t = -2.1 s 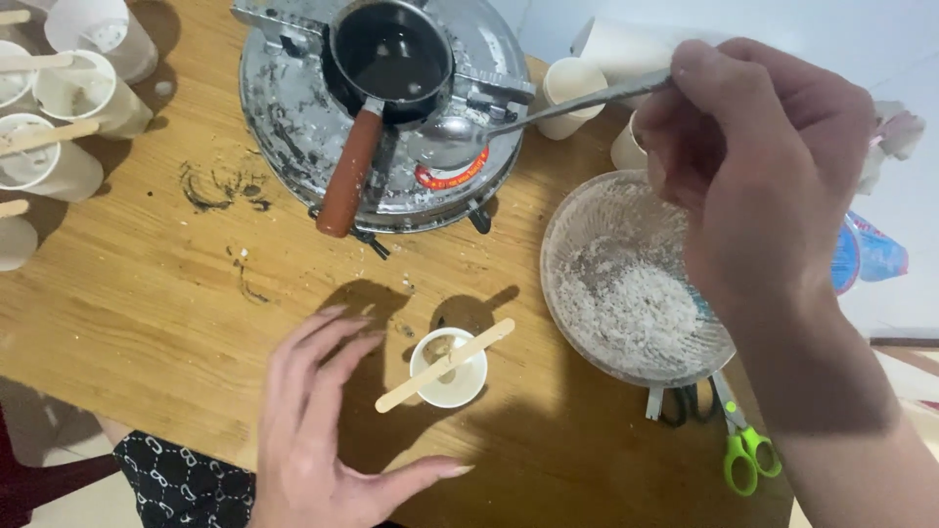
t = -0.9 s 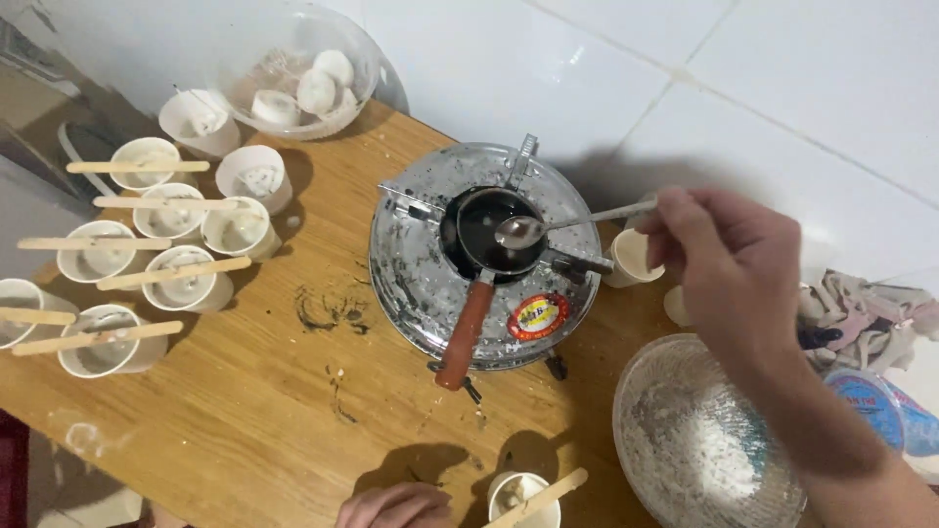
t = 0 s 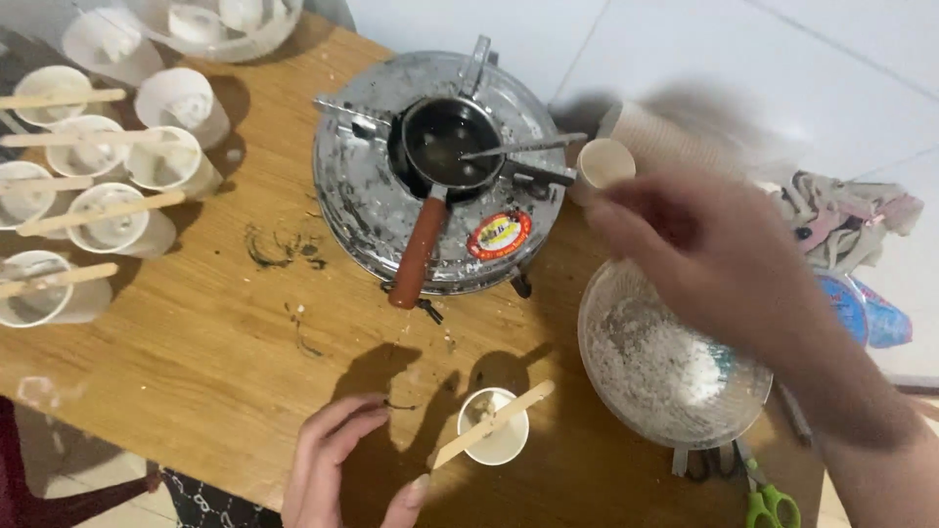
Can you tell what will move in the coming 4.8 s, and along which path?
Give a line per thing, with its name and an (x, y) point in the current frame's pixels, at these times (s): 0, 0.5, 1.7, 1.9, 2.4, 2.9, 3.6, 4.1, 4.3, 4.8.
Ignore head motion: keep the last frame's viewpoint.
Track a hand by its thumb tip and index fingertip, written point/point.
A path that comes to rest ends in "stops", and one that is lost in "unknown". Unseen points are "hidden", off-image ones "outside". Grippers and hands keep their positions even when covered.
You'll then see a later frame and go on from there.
wooden popsicle stick: (491, 424) (491, 424) (489, 391) (489, 419) (482, 406) (483, 407) stops
left hand: (429, 471)/(389, 409) (462, 496)/(439, 376) (437, 428)/(439, 377) (428, 428)/(417, 406) (437, 430)/(424, 421) (437, 432)/(418, 426) stops
right hand: (608, 243)/(609, 240) (554, 475)/(583, 435) (492, 432)/(496, 399) (497, 428)/(495, 404) (496, 417)/(487, 407) (507, 409)/(483, 406) (525, 427)/(498, 412) stops

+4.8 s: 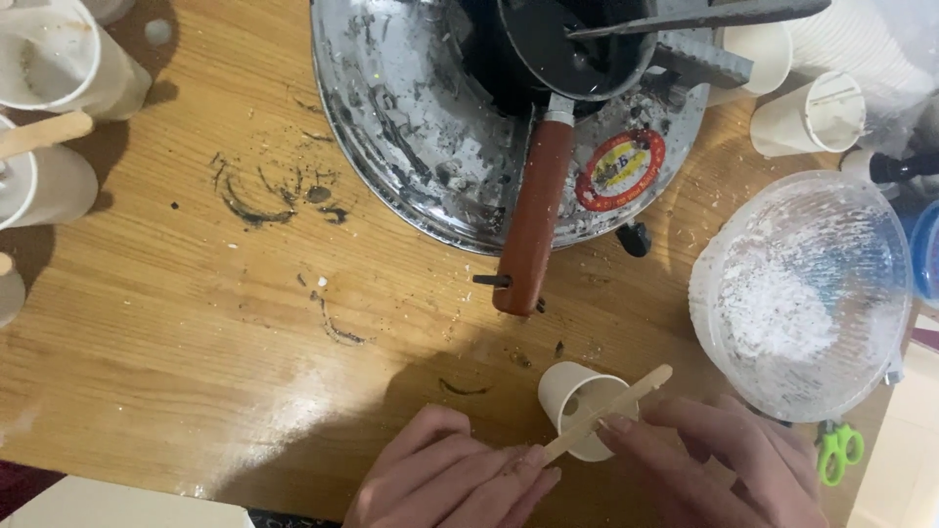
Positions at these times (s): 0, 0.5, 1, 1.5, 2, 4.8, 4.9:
wooden popsicle stick: (603, 417) (624, 420) (606, 420) (600, 415) (573, 409) (633, 456) (633, 456)
blue plastic tub with peeled wrapper: (926, 254) (926, 254) (926, 254) (926, 254) (926, 254) (775, 502) (727, 524)
left hand: (558, 458)/(535, 461) (559, 453)/(543, 445) (549, 457)/(537, 440) (553, 478)/(525, 437) (512, 517)/(498, 440) outside outside
right hand: (649, 427)/(612, 418) (648, 443)/(682, 421) (667, 437)/(681, 434) (673, 438)/(689, 435) (677, 454)/(691, 451) outside outside

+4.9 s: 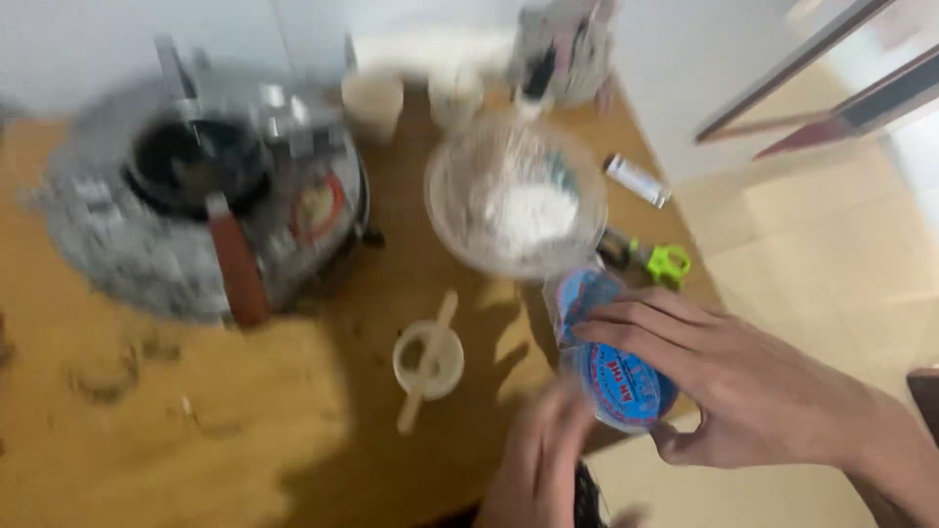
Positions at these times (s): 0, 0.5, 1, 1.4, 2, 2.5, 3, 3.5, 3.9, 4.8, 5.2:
blue plastic tub with peeled wrapper: (627, 381) (615, 396) (608, 396) (611, 395) (623, 388) (618, 385) (617, 385) (616, 385) (620, 389) (617, 398) (611, 403)
left hand: (615, 459)/(574, 372) (626, 420)/(543, 333) (607, 426)/(548, 343) (624, 426)/(563, 345) (657, 428)/(578, 327) (624, 408)/(574, 339) (632, 419)/(574, 356) (617, 433)/(561, 402) (620, 405)/(564, 356) (631, 409)/(564, 359) (632, 407)/(565, 350)
right hand: (653, 446)/(578, 334) (626, 460)/(609, 400) (607, 449)/(616, 438) (627, 446)/(626, 436) (653, 437)/(660, 425) (623, 421)/(633, 418) (635, 416)/(647, 424) (623, 429)/(635, 428) (617, 436)/(626, 434) (615, 359)/(606, 348) (606, 352)/(600, 349)

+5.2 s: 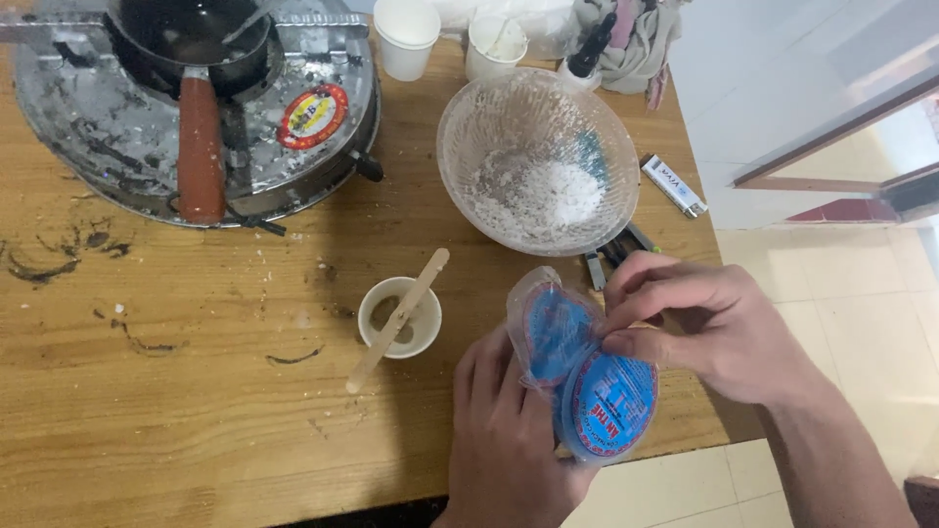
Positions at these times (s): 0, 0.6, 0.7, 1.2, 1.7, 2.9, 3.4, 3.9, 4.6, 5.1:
blue plastic tub with peeled wrapper: (607, 402) (599, 395) (601, 396) (602, 402) (596, 395) (595, 409) (602, 408) (599, 400) (592, 400) (592, 389)
left hand: (626, 419)/(560, 334) (624, 419)/(552, 340) (624, 420)/(552, 342) (619, 417)/(555, 335) (623, 413)/(551, 327) (617, 442)/(563, 350) (620, 434)/(560, 346) (620, 427)/(555, 341) (631, 409)/(560, 355) (623, 401)/(547, 363)
right hand: (608, 347)/(601, 342) (586, 334)/(583, 339) (584, 338)/(581, 339) (570, 357)/(568, 359) (571, 339)/(568, 346) (578, 347)/(584, 354) (598, 364)/(590, 348) (589, 348)/(579, 345) (592, 356)/(572, 337) (607, 362)/(604, 350)

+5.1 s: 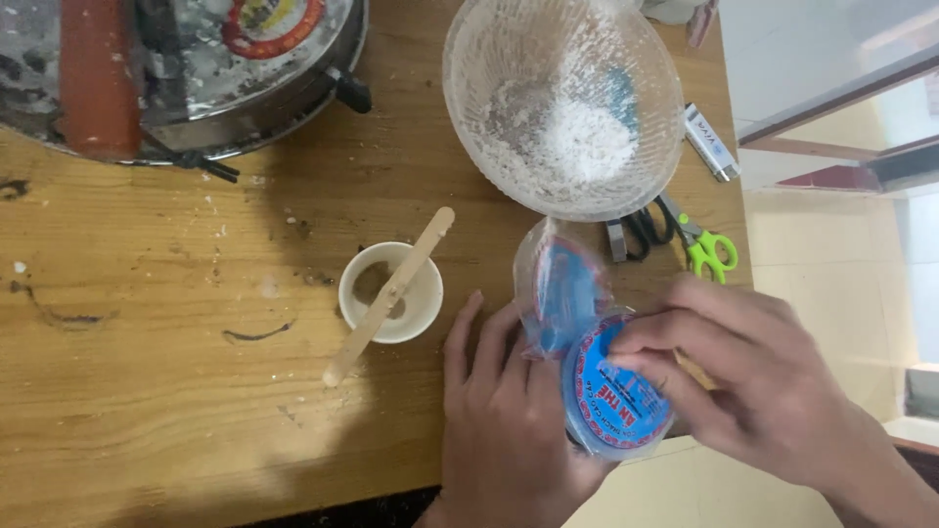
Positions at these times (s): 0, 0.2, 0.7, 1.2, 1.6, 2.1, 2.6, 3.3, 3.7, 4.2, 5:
blue plastic tub with peeled wrapper: (618, 387) (623, 383) (646, 402) (655, 405) (642, 400) (630, 399) (620, 398) (660, 419) (661, 435) (660, 434) (619, 389)
left hand: (655, 404)/(565, 352) (647, 407)/(573, 321) (681, 415)/(622, 316) (673, 439)/(644, 337) (694, 452)/(585, 351) (674, 433)/(576, 341) (641, 412)/(577, 342) (713, 442)/(617, 373) (694, 471)/(633, 401) (693, 468)/(638, 378) (640, 399)/(560, 318)
right hand: (639, 357)/(634, 341) (652, 343)/(660, 299) (683, 368)/(678, 341) (731, 400)/(699, 357) (680, 489)/(690, 433) (656, 445)/(677, 418) (640, 425)/(654, 417) (763, 490)/(719, 397) (735, 475)/(710, 429) (758, 492)/(741, 466) (736, 282)/(753, 278)

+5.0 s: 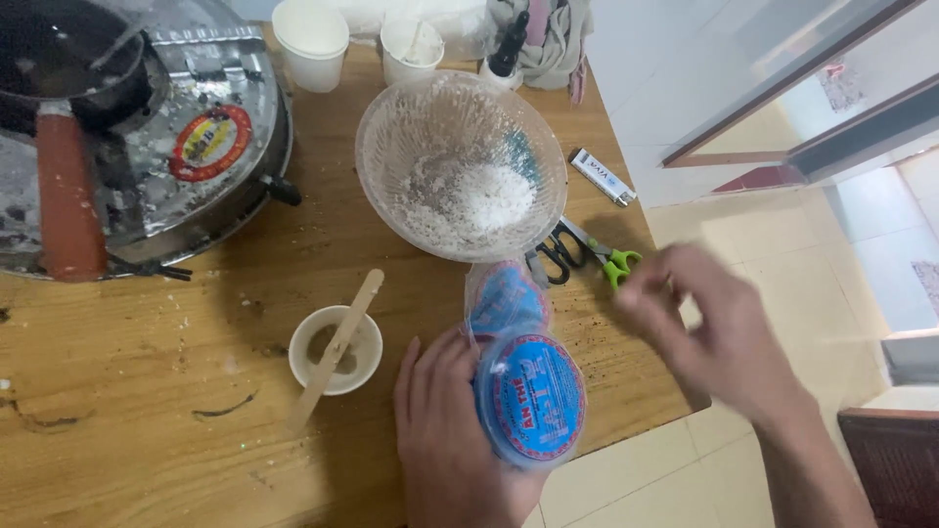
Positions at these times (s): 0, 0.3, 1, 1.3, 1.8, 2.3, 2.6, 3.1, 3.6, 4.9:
blue plastic tub with peeled wrapper: (531, 399) (516, 385) (517, 385) (516, 384) (517, 385) (518, 390) stops
green-handled scissors: (610, 260) (611, 263) (624, 281) (651, 282) (739, 311) (685, 302) (702, 312) (756, 468) (764, 457) (748, 190)
left hand: (563, 407)/(479, 349) (553, 414)/(437, 325) (564, 414)/(457, 331) (565, 409)/(458, 332) (563, 405)/(466, 332) (576, 413)/(464, 333) (598, 434)/(492, 352) (730, 470)/(714, 456) (663, 434)/(681, 439) (496, 468)/(427, 411)
right hand: (623, 293)/(639, 287) (626, 292)/(643, 290) (653, 318)/(663, 308) (668, 297)/(682, 291) (740, 246)/(743, 253) (771, 239)/(707, 228) (787, 249)/(719, 262) (725, 448)/(720, 444) (862, 453)/(804, 432) (761, 158)/(720, 150)

